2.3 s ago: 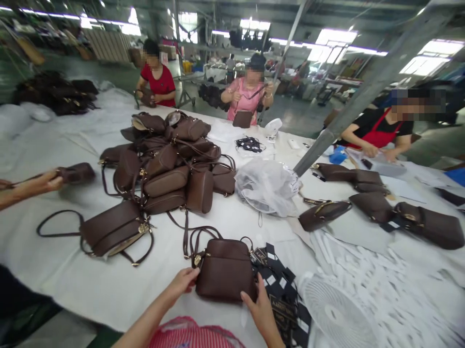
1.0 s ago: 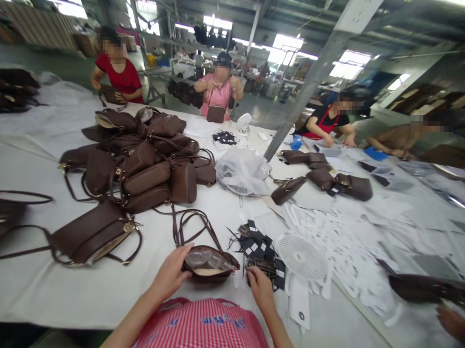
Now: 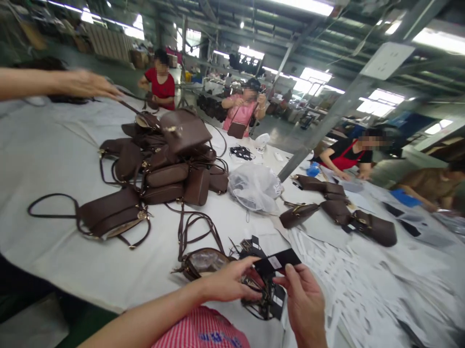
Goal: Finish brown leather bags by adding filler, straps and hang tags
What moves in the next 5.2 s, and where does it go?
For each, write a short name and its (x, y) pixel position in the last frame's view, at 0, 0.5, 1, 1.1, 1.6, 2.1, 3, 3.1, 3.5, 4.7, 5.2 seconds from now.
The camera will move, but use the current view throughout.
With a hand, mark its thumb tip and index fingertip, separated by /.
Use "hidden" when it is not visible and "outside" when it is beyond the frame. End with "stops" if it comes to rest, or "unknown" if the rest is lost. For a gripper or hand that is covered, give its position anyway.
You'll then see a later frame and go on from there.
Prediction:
brown leather bag with strap: (209, 266) (209, 266) (209, 266) (209, 266) (217, 272) (211, 274) (205, 277) stops
black hang tag: (263, 269) (218, 280) (175, 290) (177, 283) hidden hidden hidden hidden hidden hidden hidden
left hand: (262, 301)/(266, 268) (210, 297)/(210, 306) (178, 277)/(181, 287) (174, 266)/(176, 273) (191, 253)/(186, 261) (185, 251)/(185, 256) (185, 272)/(189, 255) (188, 273)/(190, 256) (186, 271)/(189, 258) (178, 262)/(180, 260) (176, 260)/(177, 260)
right hand: (287, 266)/(288, 270) (266, 274)/(271, 277) (182, 284)/(178, 274) (183, 276)/(184, 285) (201, 240)/(204, 246) (196, 254)/(200, 260) (190, 257)/(194, 262) (190, 258)/(194, 262) (191, 259)/(193, 262) (183, 260)/(185, 267) (185, 258)/(187, 265)

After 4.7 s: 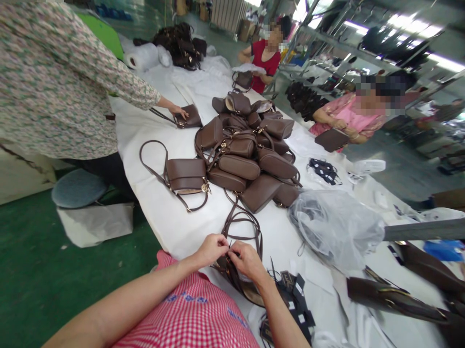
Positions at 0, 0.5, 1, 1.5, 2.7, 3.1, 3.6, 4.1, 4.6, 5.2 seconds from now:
brown leather bag with strap: (241, 279) (241, 279) (246, 282) (254, 296) (234, 282) (235, 280) (236, 277) (243, 286) (240, 274) (245, 264)
black hang tag: hidden hidden hidden hidden hidden (214, 239) (201, 241) hidden hidden (229, 219)
left hand: (226, 251)/(228, 250) (225, 248)/(225, 248) (226, 248)/(226, 242) (223, 253)/(228, 241) (222, 246)/(228, 236) (207, 230)/(209, 225) (203, 225)/(199, 231) (241, 248)/(244, 248) (229, 225)/(233, 226) (224, 218)/(219, 217)
right hand: (230, 252)/(229, 259) (232, 252)/(232, 258) (230, 264)/(229, 261) (250, 269)/(239, 268) (223, 247)/(217, 239) (233, 256)/(228, 240) (253, 273)/(243, 264) (256, 276)/(264, 255) (284, 263)/(276, 257) (445, 342)/(423, 331)

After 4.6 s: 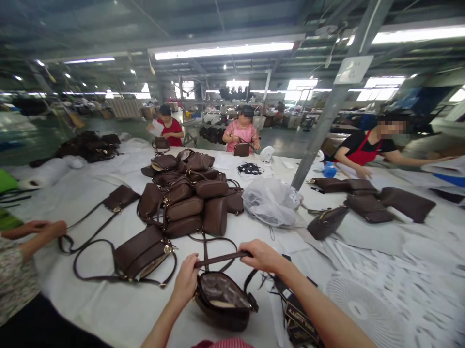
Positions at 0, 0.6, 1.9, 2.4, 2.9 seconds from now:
brown leather bag with strap: (222, 303) (213, 288) (212, 294) (218, 304) (219, 301)
left hand: (197, 268)/(202, 265) (192, 265)/(189, 268) (198, 286)/(196, 278) (200, 283)/(200, 282) (205, 278)/(207, 277)
right hand: (244, 260)/(240, 260) (299, 230)/(300, 233) unknown

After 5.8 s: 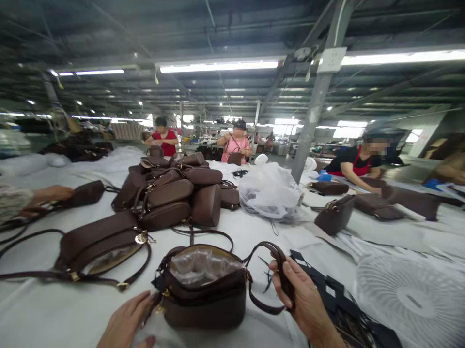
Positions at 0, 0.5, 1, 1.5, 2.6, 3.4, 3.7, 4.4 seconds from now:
brown leather bag with strap: (203, 290) outside outside outside outside outside outside outside
left hand: (142, 336)/(152, 298) (189, 247)/(202, 247) (85, 214)/(91, 212) (182, 306)/(211, 264) (205, 331)/(202, 329) (237, 319)/(233, 322) (237, 310)/(231, 301) (242, 268)/(223, 264)
right hand: (282, 263)/(272, 265) (211, 275)/(222, 264) (212, 257)/(222, 248) outside/(189, 286) (229, 314)/(223, 304) (264, 299)/(247, 287) (248, 282)/(235, 282) (307, 232)/(282, 212)

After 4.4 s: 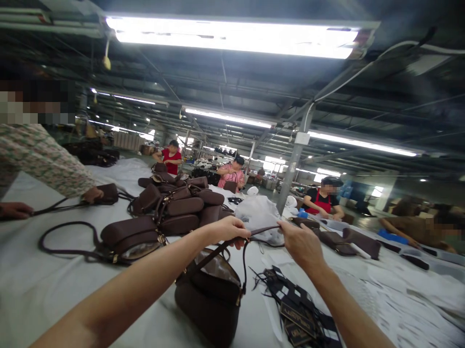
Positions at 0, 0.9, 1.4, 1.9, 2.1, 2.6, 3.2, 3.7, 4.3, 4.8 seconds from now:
brown leather bag with strap: (209, 300) (212, 298) (196, 301) (202, 283) (203, 287) (204, 295) (204, 294) (206, 292) (205, 299) (207, 301)
black hang tag: hidden hidden hidden (158, 303) (147, 293) stops
left hand: (257, 236)/(247, 239) (187, 245)/(184, 246) (184, 234)/(182, 241) (184, 245)/(179, 249) (199, 245)/(203, 236) (236, 241)/(237, 242) (191, 256)/(194, 251) (196, 265)/(198, 255) (191, 279)/(189, 274) (192, 284)/(186, 283)
right hand: (284, 233)/(272, 223) (265, 255)/(261, 249) (257, 253)/(253, 248) (262, 238)/(262, 232) (255, 241)/(254, 235) (259, 239)/(256, 236) unknown

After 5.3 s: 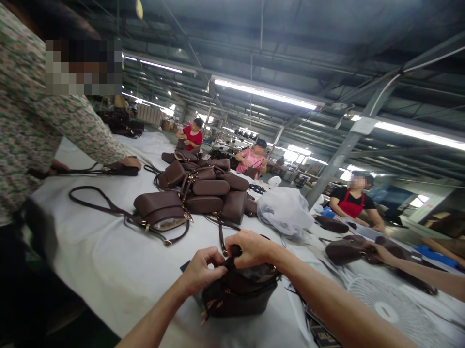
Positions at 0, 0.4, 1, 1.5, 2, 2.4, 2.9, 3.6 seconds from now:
left hand: (225, 270)/(219, 269) (219, 270)/(216, 269) (240, 240)/(235, 238) (240, 238)/(233, 244) (236, 241)/(227, 250) (225, 249)/(219, 251) (220, 244)/(221, 239) (222, 244)/(222, 241)
right hand: (237, 264)/(230, 258) (258, 247)/(252, 244) (264, 220)/(258, 219) (324, 202)/(325, 205) (319, 197)/(321, 201) (321, 195)/(321, 197) (311, 203)/(312, 208) (322, 346)/(308, 333)

